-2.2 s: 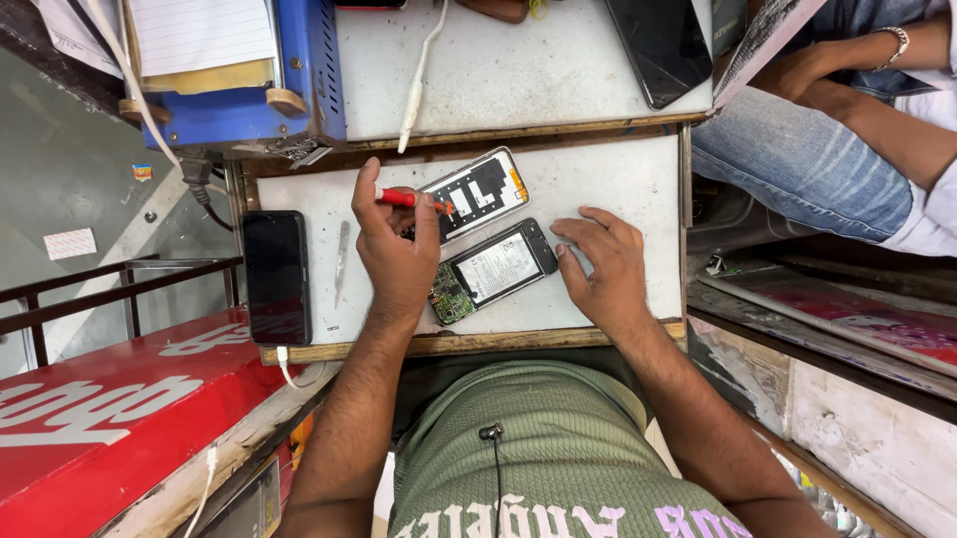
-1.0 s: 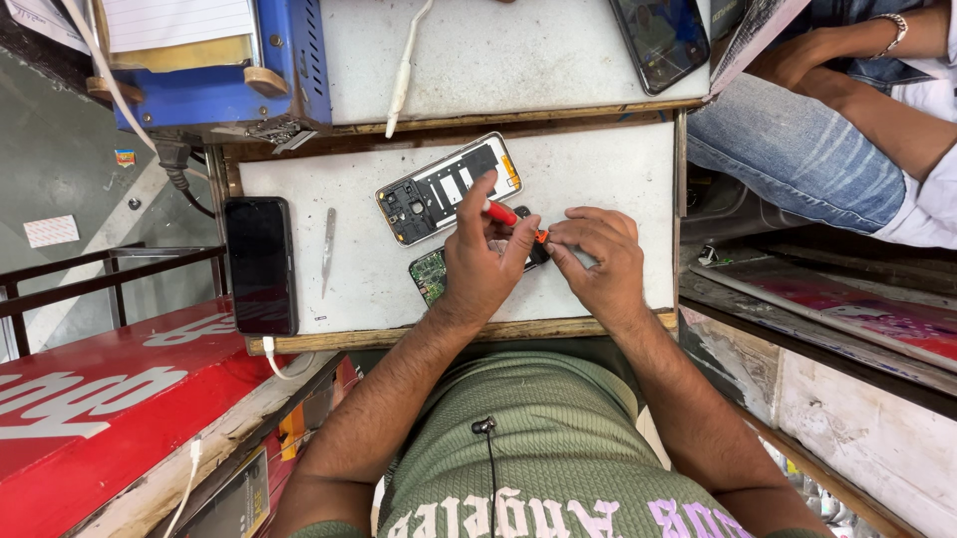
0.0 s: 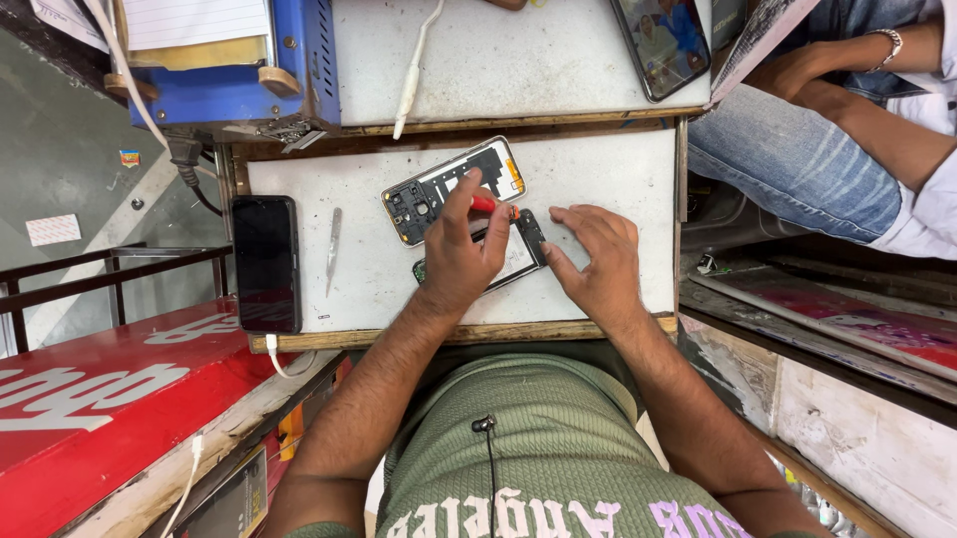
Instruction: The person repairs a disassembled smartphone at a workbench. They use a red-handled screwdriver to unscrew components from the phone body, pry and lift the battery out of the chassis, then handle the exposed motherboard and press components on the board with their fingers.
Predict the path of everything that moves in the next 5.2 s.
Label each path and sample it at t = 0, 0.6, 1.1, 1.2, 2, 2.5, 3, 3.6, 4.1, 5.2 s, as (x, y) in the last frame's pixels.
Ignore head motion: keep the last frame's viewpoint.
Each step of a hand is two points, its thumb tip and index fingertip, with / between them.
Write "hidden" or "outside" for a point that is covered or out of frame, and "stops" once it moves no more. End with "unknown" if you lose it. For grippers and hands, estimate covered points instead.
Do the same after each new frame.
left hand: (510, 203)/(479, 167) (522, 201)/(495, 164) (523, 199)/(498, 164) (526, 203)/(507, 167) (541, 211)/(572, 176) (544, 209)/(566, 172) (536, 210)/(566, 177) (521, 212)/(576, 173) (519, 227)/(576, 190) (518, 234)/(571, 184)
right hand: (546, 249)/(555, 215) (554, 242)/(553, 219) (555, 243)/(552, 221) (554, 243)/(553, 220) (557, 240)/(553, 218) (556, 238)/(552, 217) (557, 237)/(553, 216) (533, 208)/(570, 115) (538, 221)/(550, 128) (549, 207)/(557, 119)

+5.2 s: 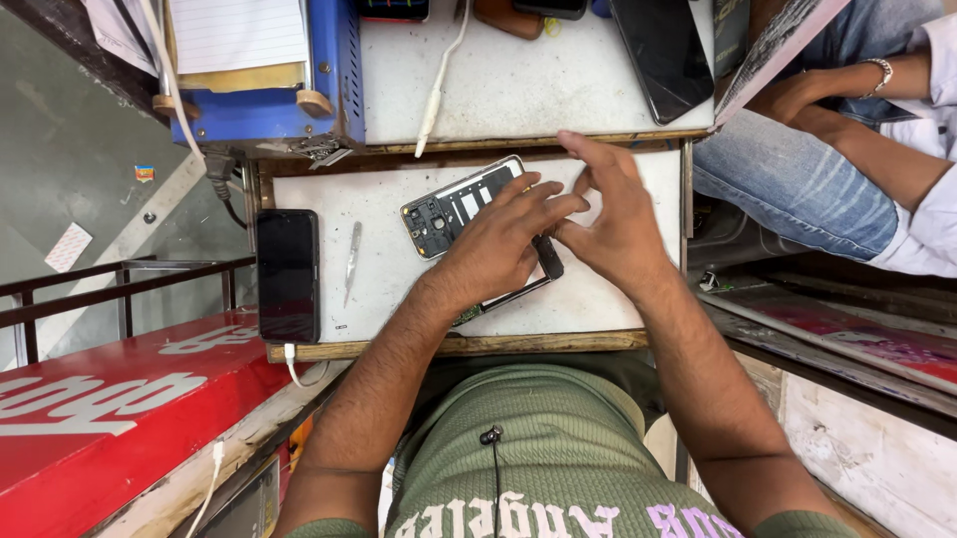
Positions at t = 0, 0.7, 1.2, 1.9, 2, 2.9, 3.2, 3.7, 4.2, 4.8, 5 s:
red-handled screwdriver: hidden hidden hidden (440, 200) (438, 202) (512, 222) (511, 222) (522, 231) hidden hidden hidden
left hand: (528, 248)/(580, 200) (530, 246)/(576, 194) (529, 217)/(540, 176) (451, 201)/(417, 154) (451, 205)/(414, 157) (534, 225)/(494, 174) (536, 225)/(495, 174) (543, 233)/(515, 189) (558, 269)/(597, 247) (563, 256)/(593, 226) (568, 254)/(594, 224)
right hand: (558, 222)/(567, 139) (557, 218)/(573, 146) (555, 223)/(586, 161) (587, 249)/(581, 241) (585, 251)/(579, 241) (567, 257)/(567, 248) (567, 258)/(567, 250) (566, 257)/(566, 249) (571, 258)/(570, 245) stops

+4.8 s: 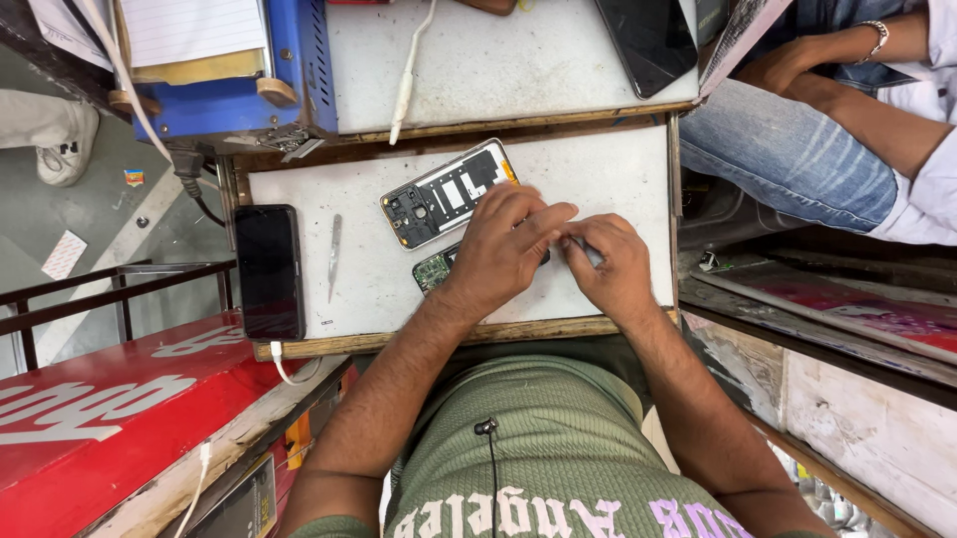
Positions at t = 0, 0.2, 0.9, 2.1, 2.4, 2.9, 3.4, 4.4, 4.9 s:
red-handled screwdriver: hidden hidden hidden (432, 179) (430, 182) (520, 219) (509, 223) (528, 230) (531, 237)
left hand: (553, 242)/(582, 210) (558, 239)/(583, 207) (560, 240)/(584, 210) (450, 173)/(405, 131) (447, 177)/(400, 137) (524, 226)/(495, 176) (514, 230)/(484, 182) (538, 240)/(514, 194) (547, 245)/(518, 204)
right hand: (566, 241)/(567, 230) (565, 241)/(564, 231) (566, 239)/(567, 229) (567, 238)/(561, 229) (565, 240)/(560, 231) (549, 248)/(557, 236) stops

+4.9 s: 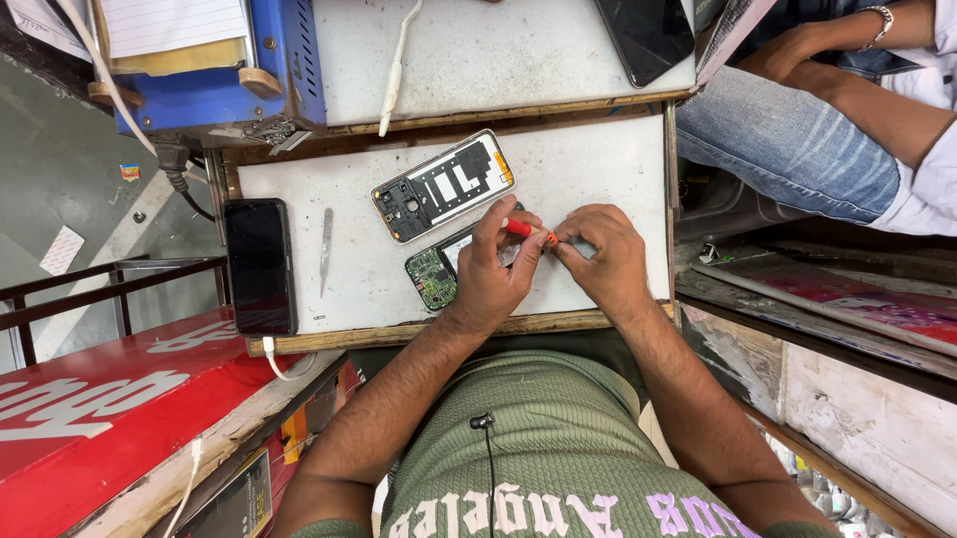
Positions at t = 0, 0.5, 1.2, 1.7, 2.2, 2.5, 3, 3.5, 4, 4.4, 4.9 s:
left hand: (543, 238)/(513, 196) (555, 240)/(526, 205) (550, 255)/(529, 224) (553, 263)/(594, 245) (563, 254)/(595, 237) (544, 241)/(524, 196) (541, 238)/(514, 193) (560, 266)/(569, 257) (570, 255)/(552, 215) (555, 251)/(586, 239) (553, 251)/(586, 235)
right hand: (551, 242)/(562, 237) (543, 246)/(556, 221) (621, 213)/(589, 212) (557, 228)/(549, 200) (551, 225)/(546, 203) (553, 221)/(548, 210) (551, 216)/(548, 206) (551, 211)/(546, 201) (549, 211)/(546, 200) (548, 212)/(550, 200) (562, 218)/(557, 199)

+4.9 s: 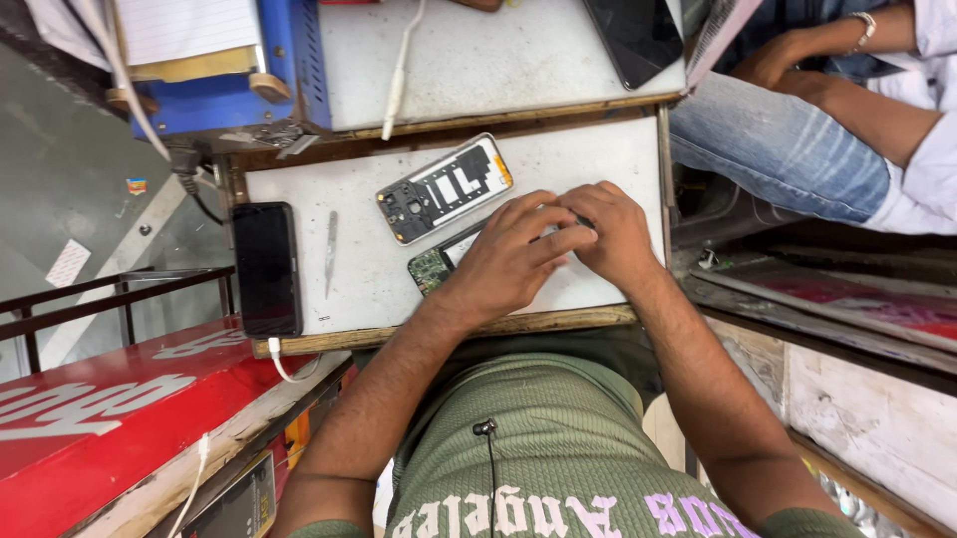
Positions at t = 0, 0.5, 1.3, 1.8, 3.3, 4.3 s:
left hand: (553, 253)/(585, 236) (533, 253)/(597, 229) (554, 259)/(600, 241) (525, 246)/(507, 194) (533, 240)/(542, 214) (536, 235)/(563, 209)
right hand: (561, 221)/(555, 203) (573, 255)/(569, 188) (574, 260)/(579, 197) (566, 252)/(572, 201) (529, 246)/(542, 223) (527, 250)/(543, 226)

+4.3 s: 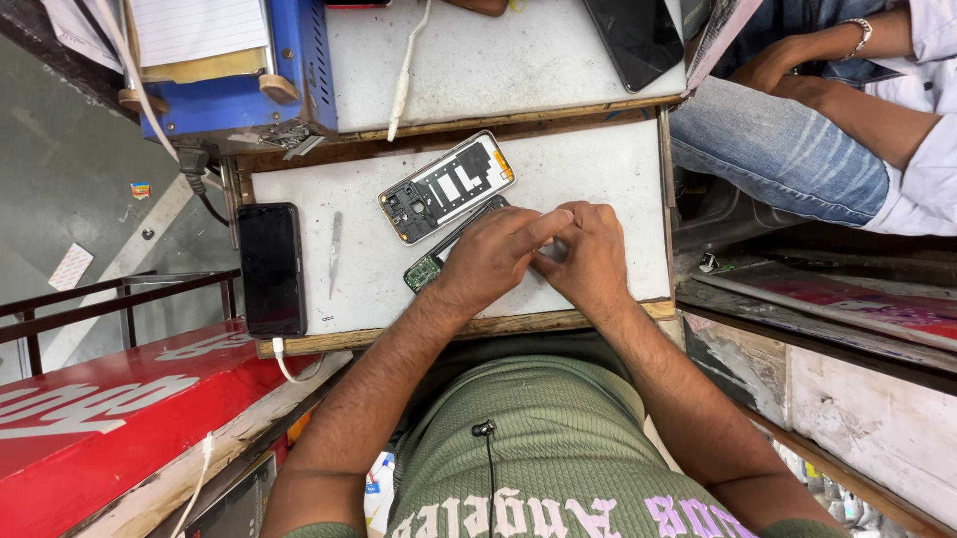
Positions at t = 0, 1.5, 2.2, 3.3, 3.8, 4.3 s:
left hand: (539, 237)/(565, 210) (550, 242)/(572, 206) (554, 243)/(580, 215) (552, 239)/(587, 218) (473, 276)/(458, 228) (469, 288)/(460, 239)
right hand: (529, 253)/(545, 228) (565, 225)/(567, 205) (571, 215)/(573, 211) (569, 225)/(579, 219) (566, 228)/(566, 221) (523, 255)/(530, 246)

